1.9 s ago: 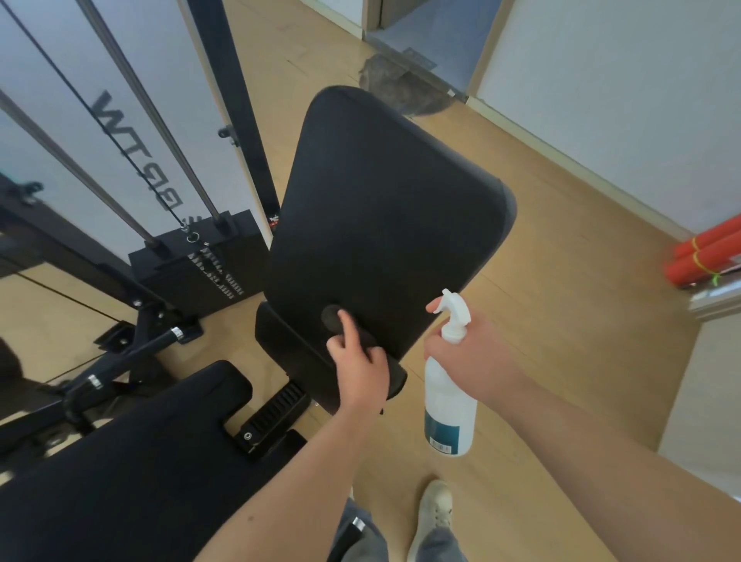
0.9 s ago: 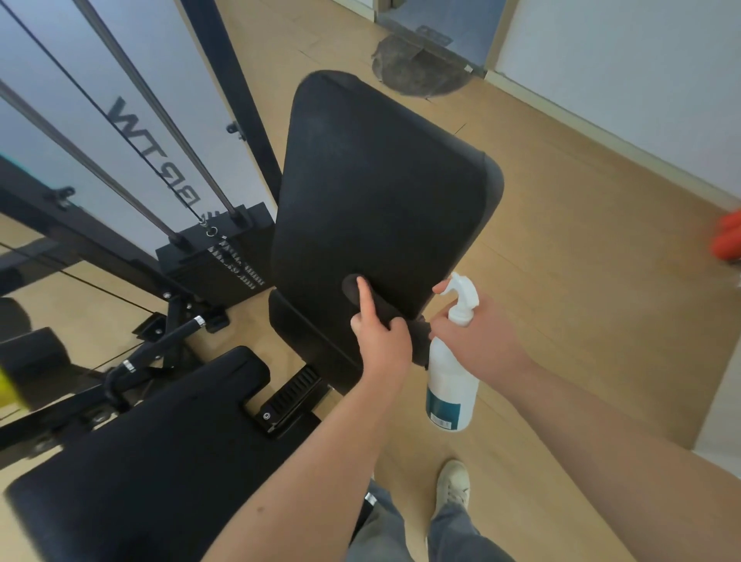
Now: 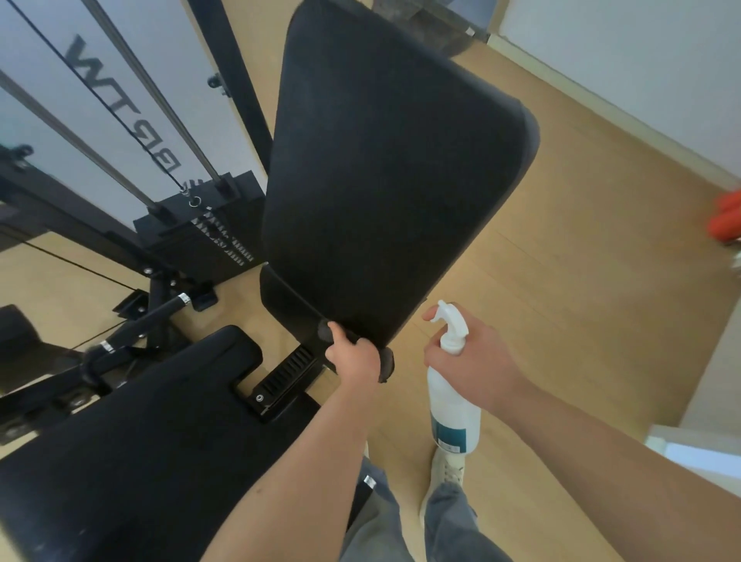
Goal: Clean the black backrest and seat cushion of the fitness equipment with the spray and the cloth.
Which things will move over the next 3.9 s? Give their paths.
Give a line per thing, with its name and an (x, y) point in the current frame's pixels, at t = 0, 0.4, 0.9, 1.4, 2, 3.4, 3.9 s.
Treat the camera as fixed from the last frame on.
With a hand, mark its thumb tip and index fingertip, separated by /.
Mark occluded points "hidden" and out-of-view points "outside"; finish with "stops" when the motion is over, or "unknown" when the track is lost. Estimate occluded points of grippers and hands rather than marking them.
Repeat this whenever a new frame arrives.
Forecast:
white spray bottle with teal label: (453, 390) (409, 368) (347, 329) (381, 353) (466, 379) (529, 356) (518, 415)
dark gray cloth: (354, 344) (340, 313) (256, 243) (283, 236) (382, 294) (413, 257) (428, 357)
left hand: (361, 344)/(331, 317) (369, 337)/(350, 306) (280, 250)/(262, 235) (310, 257)/(294, 232) (399, 347)/(390, 287) (423, 273)/(402, 229) (417, 344)/(409, 328)
right hand: (429, 342)/(426, 320) (386, 324)/(380, 300) (326, 293)/(317, 270) (351, 308)/(347, 281) (437, 326)/(430, 302) (500, 300)/(496, 273) (475, 359)/(472, 352)

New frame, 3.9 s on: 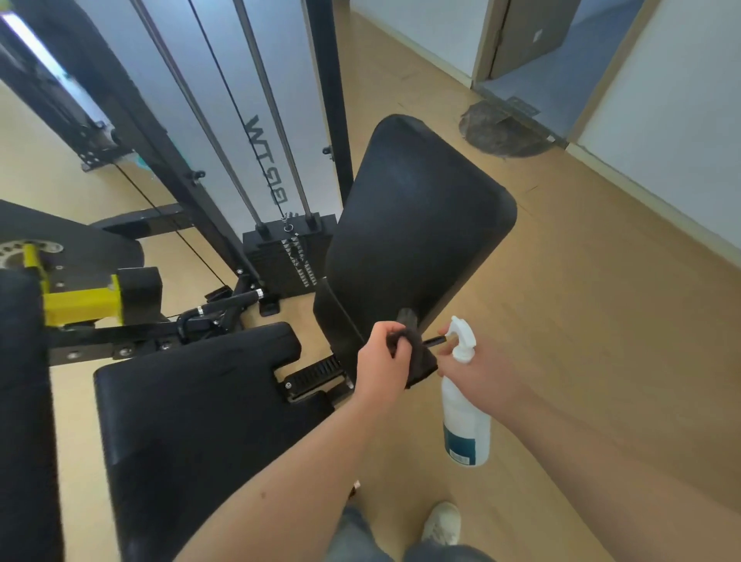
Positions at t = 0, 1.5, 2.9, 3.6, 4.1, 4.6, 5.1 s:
white spray bottle with teal label: (464, 403) (335, 363) (382, 434) (401, 421) (371, 377) (355, 319) (363, 323)
dark gray cloth: (411, 348) (295, 327) (351, 356) (341, 322) (338, 320) (328, 312) (338, 325)
left hand: (404, 335)/(403, 325) (288, 321)/(294, 324) (352, 356)/(345, 345) (349, 322)/(332, 311) (349, 321)/(332, 304) (354, 314)/(331, 295) (359, 331)/(342, 310)
right hand: (441, 353)/(442, 349) (317, 327)/(325, 324) (373, 383)/(380, 396) (388, 384)/(392, 378) (345, 341)/(347, 334) (332, 286)/(336, 280) (338, 292)/(340, 286)

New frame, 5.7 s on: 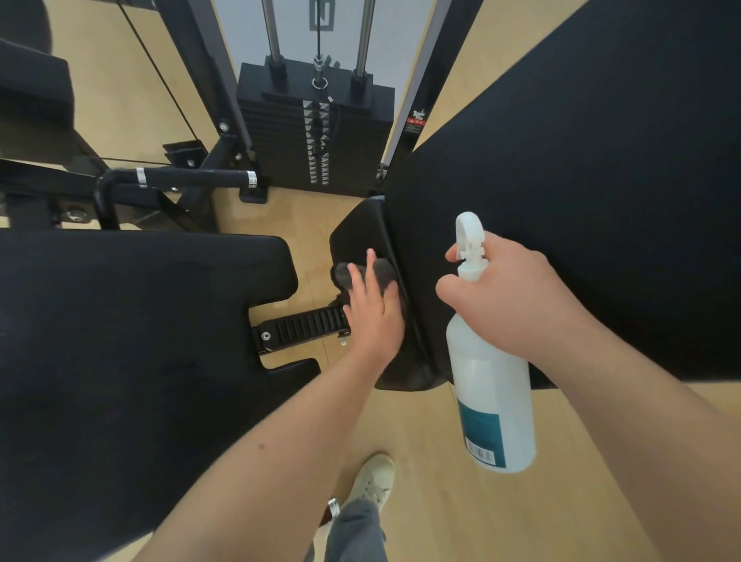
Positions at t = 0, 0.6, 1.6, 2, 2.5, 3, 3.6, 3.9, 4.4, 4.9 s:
white spray bottle with teal label: (487, 365) (483, 358) (465, 348) (461, 349) (452, 345) (390, 401) (341, 379) (364, 426) (399, 479) (420, 441)
dark gray cloth: (364, 277) (358, 220) (376, 315) (360, 276) (348, 231) (323, 334) (281, 306) (305, 325) (345, 366) (358, 374)
left hand: (388, 279)/(369, 247) (382, 229)/(365, 196) (405, 329)/(388, 290) (388, 283)/(364, 249) (372, 234)/(355, 203) (322, 333)/(314, 303) (272, 291)/(259, 271) (299, 312)/(290, 293) (339, 356)/(333, 330) (357, 365)/(346, 337)
right hand: (446, 277)/(453, 266) (442, 270)/(448, 261) (426, 274)/(432, 248) (426, 288)/(431, 256) (422, 284)/(427, 251) (358, 329)/(362, 311) (329, 312)/(345, 311) (351, 359)/(360, 360) (369, 402)/(379, 417) (376, 373)/(378, 344)

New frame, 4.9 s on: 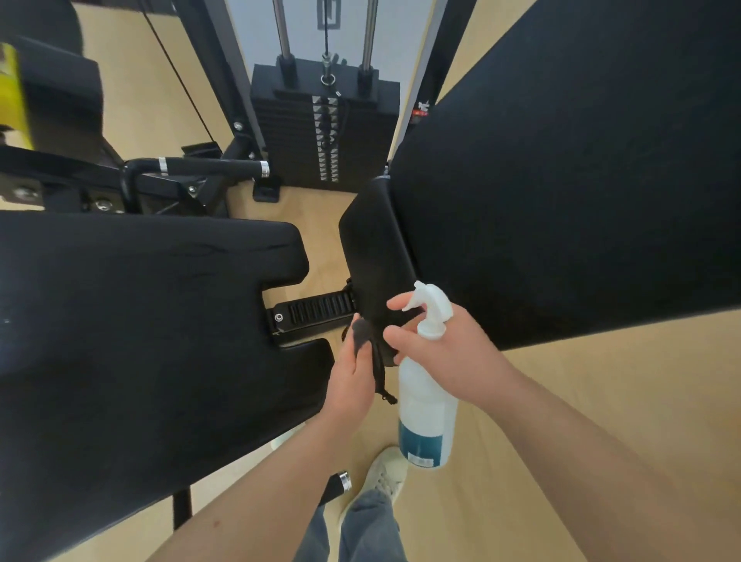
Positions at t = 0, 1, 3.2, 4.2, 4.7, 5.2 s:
white spray bottle with teal label: (427, 390) (420, 289) (436, 281) (436, 295) (439, 299) (470, 295)
dark gray cloth: (368, 344) (368, 301) hidden hidden hidden (391, 321)
left hand: (366, 334)/(356, 310) (404, 306)/(376, 276) unknown
right hand: (383, 328)/(386, 302) (389, 237)/(382, 209) (393, 234)/(395, 207) (398, 241)/(396, 213) (397, 244)/(391, 216) (432, 227)/(428, 199)

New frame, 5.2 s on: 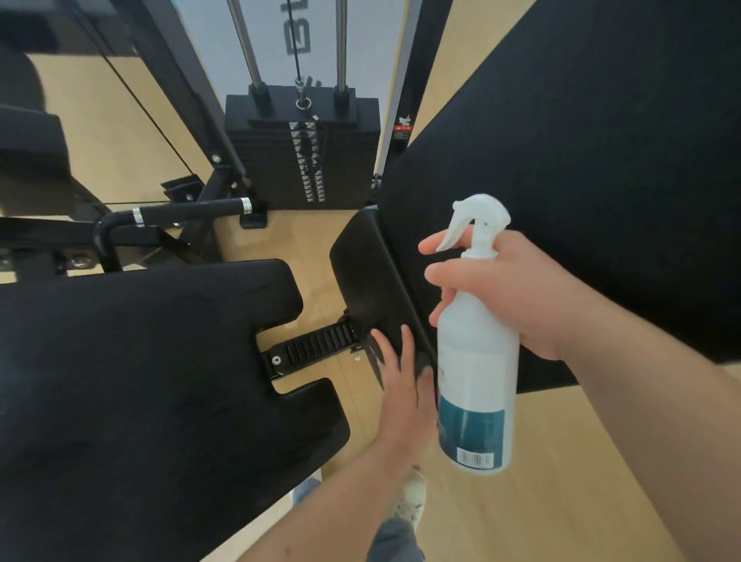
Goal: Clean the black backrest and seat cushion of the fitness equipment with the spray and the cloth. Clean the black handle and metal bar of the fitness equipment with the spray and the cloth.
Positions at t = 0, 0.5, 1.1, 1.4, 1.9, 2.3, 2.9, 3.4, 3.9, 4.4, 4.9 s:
white spray bottle with teal label: (477, 350) (457, 338) (461, 363) (450, 384) (333, 262) (279, 235) (278, 239) (270, 226) (283, 202) (274, 216) (274, 202)
dark gray cloth: (394, 362) (389, 322) (351, 267) (324, 296) (243, 231) (155, 210) (122, 196) (190, 216) (255, 207) (191, 214) (226, 208)
left hand: (431, 345)/(398, 316) (416, 310)/(395, 278) (343, 241)/(337, 236) (303, 255)/(312, 265) (186, 188)/(215, 208) (103, 189)/(138, 203) (99, 183)/(114, 187) (180, 228)/(179, 182) (244, 208)/(240, 196) (179, 216)/(174, 205) (222, 225)/(221, 190)
right hand: (428, 276)/(420, 246) (415, 271)/(411, 241) (419, 278)/(419, 251) (395, 275)/(403, 255) (263, 201)/(275, 178) (216, 190)/(226, 182) (218, 203)/(234, 205) (222, 190)/(236, 193) (251, 170)/(259, 165) (239, 182)/(247, 184) (245, 173)/(251, 171)

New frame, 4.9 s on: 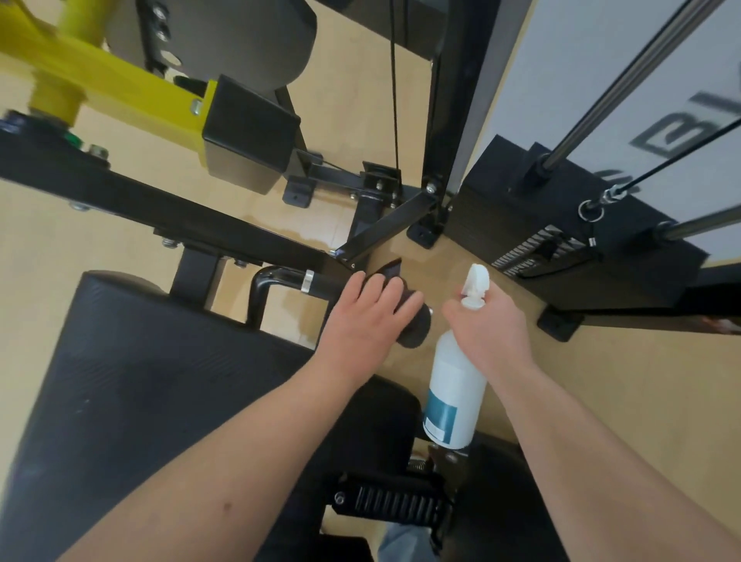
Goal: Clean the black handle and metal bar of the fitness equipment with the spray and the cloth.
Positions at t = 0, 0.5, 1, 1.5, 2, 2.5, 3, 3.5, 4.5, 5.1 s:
white spray bottle with teal label: (459, 371) (442, 384) (447, 384) (453, 376) (459, 387) (457, 539) outside outside outside outside
dark gray cloth: (399, 313) (354, 297) (338, 293) (386, 300) (363, 297) (342, 374) outside outside outside outside
left hand: (383, 327)/(408, 289) (399, 335)/(382, 272) (354, 328)/(353, 277) (422, 336)/(429, 280) (349, 326)/(374, 284) (320, 401)/(332, 362) outside outside outside outside
right hand: (449, 301)/(460, 306) (427, 313)/(436, 315) (428, 315)/(438, 318) (443, 306)/(452, 305) (444, 320)/(456, 314) (423, 421)/(436, 420) outside outside outside outside

